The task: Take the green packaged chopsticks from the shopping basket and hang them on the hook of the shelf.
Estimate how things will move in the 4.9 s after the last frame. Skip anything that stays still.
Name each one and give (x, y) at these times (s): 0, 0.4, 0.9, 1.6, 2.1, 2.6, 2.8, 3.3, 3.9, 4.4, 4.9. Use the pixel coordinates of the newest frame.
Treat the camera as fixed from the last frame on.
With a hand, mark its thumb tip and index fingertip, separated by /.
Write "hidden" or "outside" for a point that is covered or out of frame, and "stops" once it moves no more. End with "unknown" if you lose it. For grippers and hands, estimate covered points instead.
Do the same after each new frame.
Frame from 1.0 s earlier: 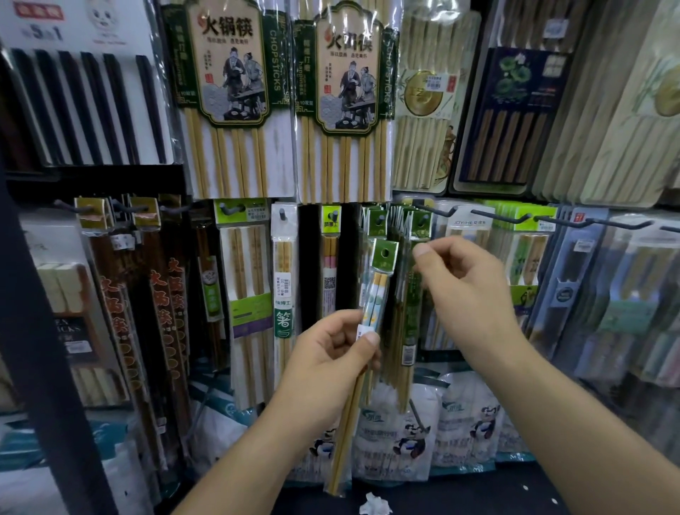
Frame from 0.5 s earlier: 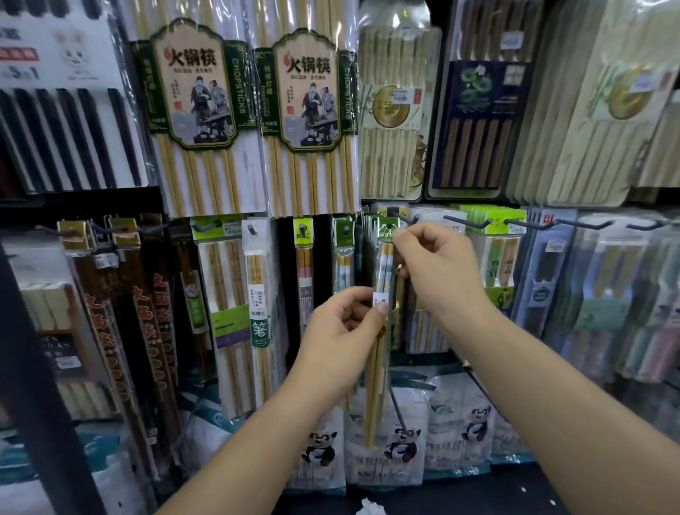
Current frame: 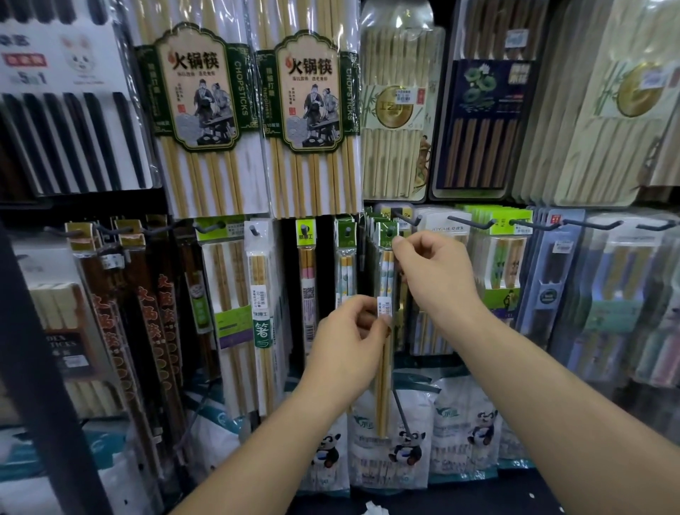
green-topped pack of chopsticks: (385, 325) (388, 315) (388, 306) (385, 313) stops
left hand: (386, 310)/(386, 306) (396, 298)/(371, 280) (393, 255)/(367, 245) (367, 370)/(369, 362) (351, 279)/(334, 265) (345, 279)/(340, 270) (342, 294)/(337, 285) (340, 323)/(347, 312) (301, 286)/(291, 276) (304, 284)/(315, 280) (274, 344)/(287, 354)
right hand: (398, 237)/(398, 263) (398, 274)/(394, 260) (396, 267)/(376, 262) (414, 318)/(409, 296) (360, 291)/(362, 267) (357, 285)/(340, 283) (352, 298)/(345, 290) (355, 333)/(365, 306) (314, 302)/(312, 283) (315, 289)/(300, 285) (314, 348)/(313, 324)

